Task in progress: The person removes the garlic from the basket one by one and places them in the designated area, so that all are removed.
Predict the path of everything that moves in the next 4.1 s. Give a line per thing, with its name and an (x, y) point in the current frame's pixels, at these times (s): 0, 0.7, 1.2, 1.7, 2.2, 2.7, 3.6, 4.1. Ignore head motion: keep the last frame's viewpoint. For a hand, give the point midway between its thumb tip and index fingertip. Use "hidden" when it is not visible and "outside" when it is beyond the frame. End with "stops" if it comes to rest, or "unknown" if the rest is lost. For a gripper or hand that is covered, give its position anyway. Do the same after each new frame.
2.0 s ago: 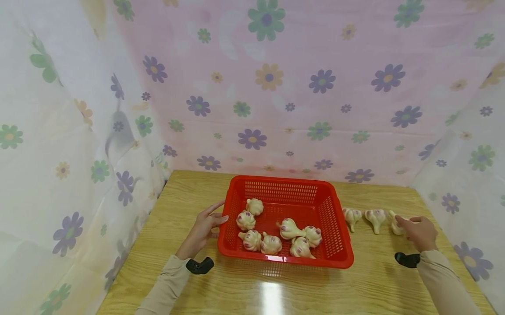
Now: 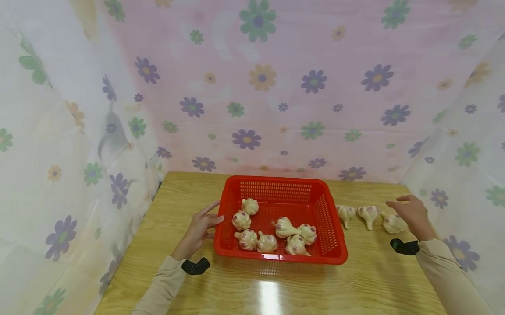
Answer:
white garlic bulb: (285, 227) (285, 227) (285, 227) (285, 227) (285, 227) (284, 228) (284, 223) (293, 215)
right hand: (398, 201) (354, 192) (330, 203) (308, 213) (294, 218) (283, 224) (283, 221) (293, 213)

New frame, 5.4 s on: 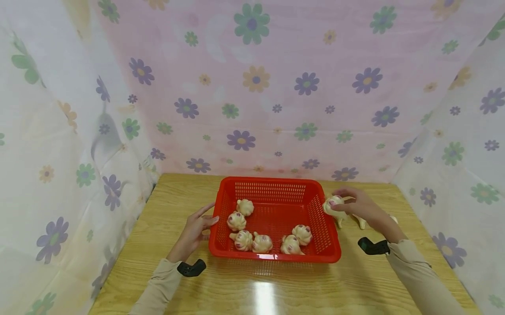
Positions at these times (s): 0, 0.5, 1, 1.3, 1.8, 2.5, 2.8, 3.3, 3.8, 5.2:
white garlic bulb: (335, 207) (354, 207) (369, 207) (378, 208) (399, 213) (410, 219) stops
right hand: (338, 201) (356, 201) (372, 201) (382, 203) (403, 208) (416, 214) (416, 217) (418, 221) (418, 220) (408, 205)

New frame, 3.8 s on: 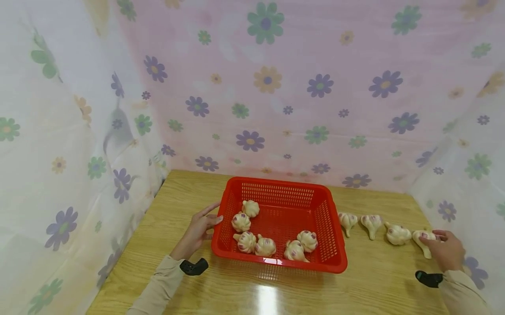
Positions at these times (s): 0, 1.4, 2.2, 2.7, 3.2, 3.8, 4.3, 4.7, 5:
white garlic bulb: (308, 241) (308, 241) (308, 241) (308, 241) (308, 241) (305, 243) (301, 240) (300, 235) (302, 228)
right hand: (434, 235) (423, 218) (361, 212) (335, 223) (318, 232) (309, 246) (306, 243) (304, 238) (306, 230)

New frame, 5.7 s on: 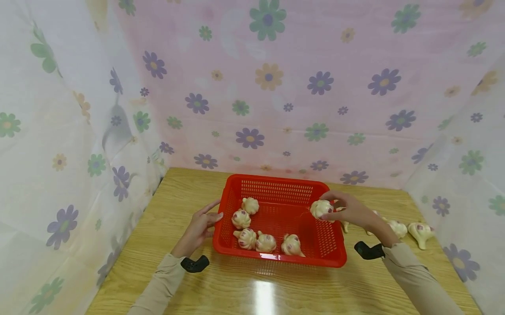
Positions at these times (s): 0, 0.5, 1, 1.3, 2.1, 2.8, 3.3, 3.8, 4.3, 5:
white garlic bulb: (321, 209) (338, 213) (350, 219) (352, 220) (355, 229) (354, 237) (353, 240) stops
right hand: (326, 209) (343, 211) (356, 216) (358, 218) (361, 224) (361, 232) (360, 234) (360, 235) (361, 236) (362, 224)

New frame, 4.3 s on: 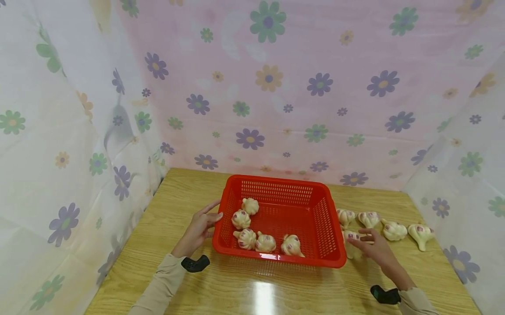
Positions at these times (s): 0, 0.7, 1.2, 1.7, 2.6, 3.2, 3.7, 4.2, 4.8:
white garlic bulb: (291, 246) (291, 246) (291, 246) (291, 246) (291, 246) (290, 247) (291, 241) (298, 230) (308, 226)
right hand: (361, 236) (362, 225) (346, 218) (331, 216) (299, 231) (292, 247) (292, 240) (300, 230) (312, 226)

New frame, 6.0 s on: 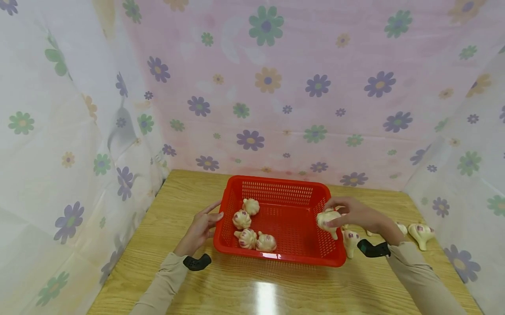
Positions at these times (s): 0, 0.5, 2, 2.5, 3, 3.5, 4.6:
white garlic bulb: (328, 221) (337, 219) (366, 234) (371, 239) (375, 244) stops
right hand: (331, 220) (342, 218) (375, 229) (381, 233) (385, 239) stops

